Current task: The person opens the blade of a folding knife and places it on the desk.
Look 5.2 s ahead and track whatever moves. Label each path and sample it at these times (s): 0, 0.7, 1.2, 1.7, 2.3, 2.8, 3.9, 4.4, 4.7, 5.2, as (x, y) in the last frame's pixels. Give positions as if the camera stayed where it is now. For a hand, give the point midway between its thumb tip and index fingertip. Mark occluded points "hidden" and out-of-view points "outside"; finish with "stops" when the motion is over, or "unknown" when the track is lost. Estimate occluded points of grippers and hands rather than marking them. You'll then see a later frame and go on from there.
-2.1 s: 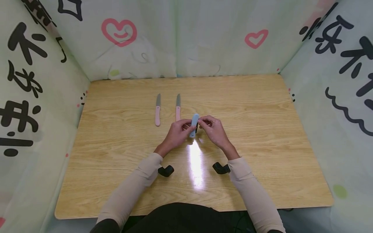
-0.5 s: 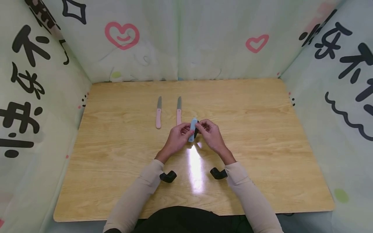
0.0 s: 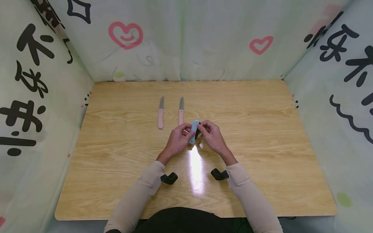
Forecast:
blue-handled folding knife: (195, 131) (193, 132) (193, 133) (193, 133) (193, 132) (194, 131) (189, 128) (187, 127) stops
left hand: (200, 130) (199, 131) (199, 131) (198, 130) (198, 130) (199, 128) (193, 122) (188, 119) (186, 118) (184, 120)

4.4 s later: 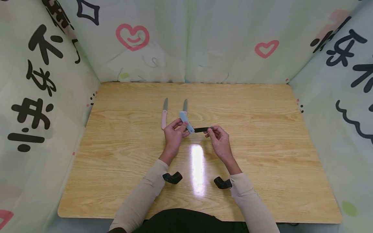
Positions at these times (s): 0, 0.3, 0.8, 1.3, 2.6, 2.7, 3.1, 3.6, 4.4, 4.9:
blue-handled folding knife: (190, 128) (189, 126) (189, 126) (189, 128) (196, 133) (197, 133) (199, 134) (200, 128) (199, 122) (199, 120)
left hand: (191, 120) (190, 120) (188, 121) (188, 123) (190, 136) (191, 137) (198, 139) (202, 135) (203, 131) (203, 130)
right hand: (212, 129) (212, 131) (210, 134) (210, 136) (216, 128) (217, 127) (218, 125) (209, 130) (202, 134) (204, 133)

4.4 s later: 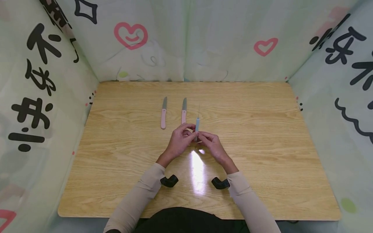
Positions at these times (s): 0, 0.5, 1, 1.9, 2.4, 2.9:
blue-handled folding knife: (198, 121) (198, 119) (201, 114) stops
left hand: (202, 130) (202, 129) (196, 124) (180, 123) (176, 122) (175, 122)
right hand: (201, 133) (203, 132) (205, 125) (205, 123) stops

